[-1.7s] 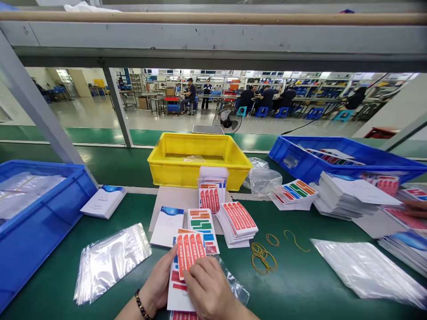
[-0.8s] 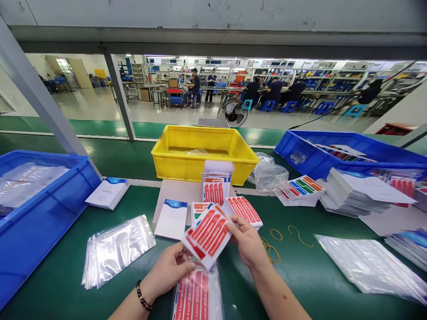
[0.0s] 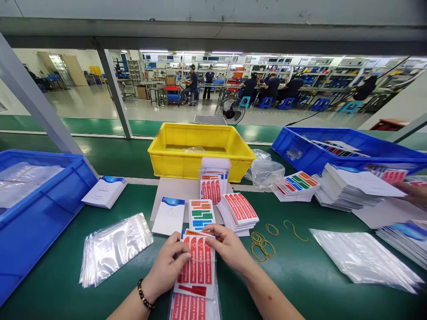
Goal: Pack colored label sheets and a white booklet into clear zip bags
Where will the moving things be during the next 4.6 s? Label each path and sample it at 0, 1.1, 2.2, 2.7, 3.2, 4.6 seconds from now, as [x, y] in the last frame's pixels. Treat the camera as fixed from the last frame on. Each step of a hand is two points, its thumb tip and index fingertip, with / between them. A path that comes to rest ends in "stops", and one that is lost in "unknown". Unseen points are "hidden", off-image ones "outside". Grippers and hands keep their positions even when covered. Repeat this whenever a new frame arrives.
red label sheet and booklet bundle: [196, 264] [192, 292] [194, 300] stops
clear zip bag: hidden hidden [118, 242] [142, 254] [165, 264] [196, 285]
left hand: [191, 252]/[192, 262] [194, 250]/[188, 257] [138, 238]/[133, 251] [149, 253]/[141, 268] [185, 244]/[180, 261] [176, 273]/[174, 286]
right hand: [204, 238]/[200, 235] [196, 252]/[197, 258] [176, 302]/[173, 261] [185, 252]/[178, 255] [188, 259]/[180, 247] [185, 252]/[183, 255]

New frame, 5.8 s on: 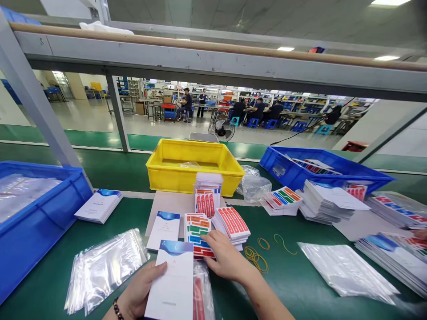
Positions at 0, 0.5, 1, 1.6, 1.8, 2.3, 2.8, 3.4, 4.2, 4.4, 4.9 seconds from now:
clear zip bag: [204, 292] [206, 289] [209, 287] [220, 279] [224, 277] [208, 286] [190, 296] [192, 307] [192, 295] stops
white booklet with blue top: [171, 280] [165, 252] [166, 252] hidden hidden hidden hidden hidden hidden hidden hidden
multicolored label sheet: [198, 235] [177, 276] [176, 276] [182, 274] [177, 283] [189, 298] hidden hidden hidden hidden hidden
red label sheet: [233, 221] [233, 221] [230, 218] [195, 246] [186, 258] [188, 269] [198, 244] [195, 255] [189, 305] [189, 306] [191, 301]
left hand: [171, 263]/[178, 267] [173, 252]/[184, 263] [177, 263]/[181, 265] [180, 248]/[186, 255] [180, 251]/[184, 263] [188, 264]/[193, 269] [189, 271]/[190, 277] [189, 273]/[189, 284] [186, 263]/[179, 272] [187, 266]/[180, 274] [175, 257]/[177, 250]
right hand: [209, 256]/[199, 241] [195, 282]/[189, 275] [230, 223]/[236, 230] [206, 261]/[198, 255] [186, 282]/[178, 281] [203, 246]/[198, 239] [212, 236]/[212, 236] [205, 240]/[205, 234] [197, 272]/[194, 268] [195, 272]/[198, 275] [193, 274]/[189, 262]

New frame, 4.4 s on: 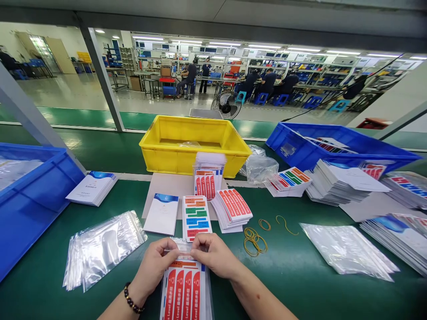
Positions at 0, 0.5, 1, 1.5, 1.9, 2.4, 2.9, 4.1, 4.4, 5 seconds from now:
clear zip bag: [185, 283] [185, 283] [187, 292] [187, 292] [187, 292] [187, 292] hidden hidden hidden hidden
clear zip bag: hidden hidden hidden [109, 239] [142, 263] [175, 265] [165, 259] [182, 275] [179, 271] [183, 280]
left hand: [183, 250]/[176, 257] [170, 241]/[173, 234] [145, 240]/[149, 235] [120, 242]/[112, 255] [150, 255]/[140, 272] [182, 237]/[177, 253] [183, 246]/[174, 262] [184, 258]/[173, 276] [175, 250]/[169, 263] [178, 263]/[174, 269]
right hand: [191, 254]/[194, 257] [189, 256]/[185, 245] outside/[162, 264] [181, 270]/[176, 258] [177, 249]/[169, 239] [182, 254]/[175, 242] [187, 246]/[189, 261] [184, 246]/[190, 264] [183, 257]/[184, 254] [197, 267]/[205, 274]

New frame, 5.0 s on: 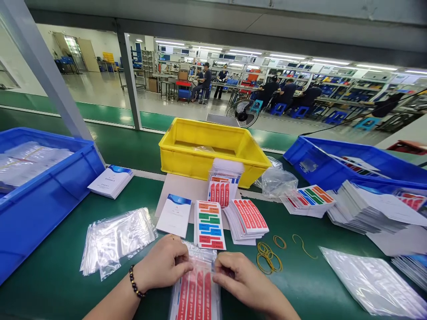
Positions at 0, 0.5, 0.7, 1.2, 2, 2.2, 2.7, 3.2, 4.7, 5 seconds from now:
clear zip bag: [195, 284] [194, 291] [194, 282] [214, 283] [222, 271] [223, 269] [223, 275] [228, 289] [197, 284] [198, 292]
white booklet with blue top: [174, 215] [172, 215] [172, 215] [187, 268] [181, 231] [183, 231] [183, 232] [179, 230] hidden hidden
multicolored label sheet: [209, 225] [209, 225] [209, 225] [208, 222] [191, 259] [192, 258] [193, 259] [192, 255] [202, 236] [202, 255]
red label sheet: [250, 215] [250, 215] [250, 215] [250, 215] [250, 215] [246, 212] [246, 212] [246, 212] [218, 223] [212, 233]
left hand: [190, 266]/[186, 272] [198, 292]/[200, 304] [193, 270]/[201, 277] [190, 252]/[198, 248] [193, 234]/[201, 243] [194, 237]/[199, 246] [199, 240]/[200, 247] [194, 238]/[197, 241] [193, 259]/[196, 265] [197, 261]/[196, 269]
right hand: [211, 274]/[218, 283] [172, 238]/[170, 221] [181, 227]/[178, 227] [220, 244]/[208, 227] [215, 262]/[206, 257] [243, 217]/[246, 219] [243, 219]/[253, 225] [257, 223]/[251, 223] [234, 220]/[235, 219] [229, 222]/[230, 223]

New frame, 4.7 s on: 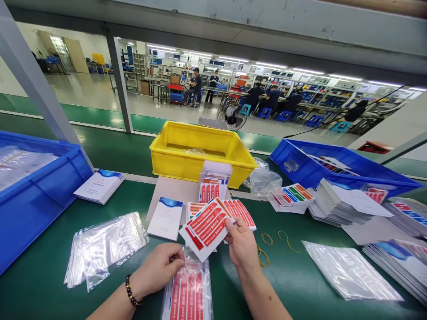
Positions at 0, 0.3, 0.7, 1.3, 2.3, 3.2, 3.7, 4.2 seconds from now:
clear zip bag: [188, 286] [189, 294] [189, 295] [190, 300] [188, 285] [188, 297] [184, 319] outside
multicolored label sheet: [193, 238] [193, 257] [196, 259] [198, 274] hidden hidden hidden hidden
red label sheet: [209, 224] [203, 234] [204, 235] [201, 246] [187, 293] [188, 306] outside outside
stack of packed zip bags: [187, 298] [187, 298] [187, 298] [187, 298] [187, 298] [187, 298] outside outside
left hand: [184, 262]/[187, 267] [188, 263]/[187, 271] [189, 265]/[185, 274] [190, 262]/[187, 271] [187, 248]/[182, 255] [171, 253]/[172, 243] unknown
right hand: [223, 220]/[224, 220] [218, 223]/[220, 223] [216, 224]/[215, 220] [211, 231]/[208, 222] [194, 250]/[197, 255] [194, 255]/[192, 261] [189, 274]/[186, 265] outside/[200, 275]

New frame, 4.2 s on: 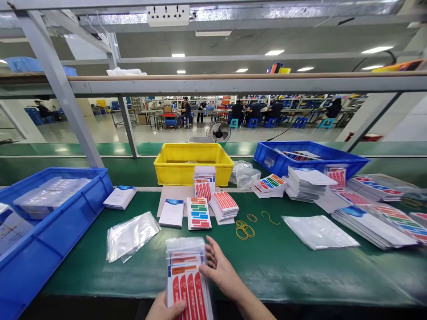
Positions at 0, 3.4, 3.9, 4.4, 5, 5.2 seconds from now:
clear zip bag: hidden [143, 221] [143, 221] [143, 221] [147, 232] [179, 243]
right hand: [198, 266]/[199, 237] [214, 195]/[210, 192] [198, 221]/[194, 215] [199, 222]/[194, 218] [185, 231]/[179, 236] [179, 239]/[174, 234]

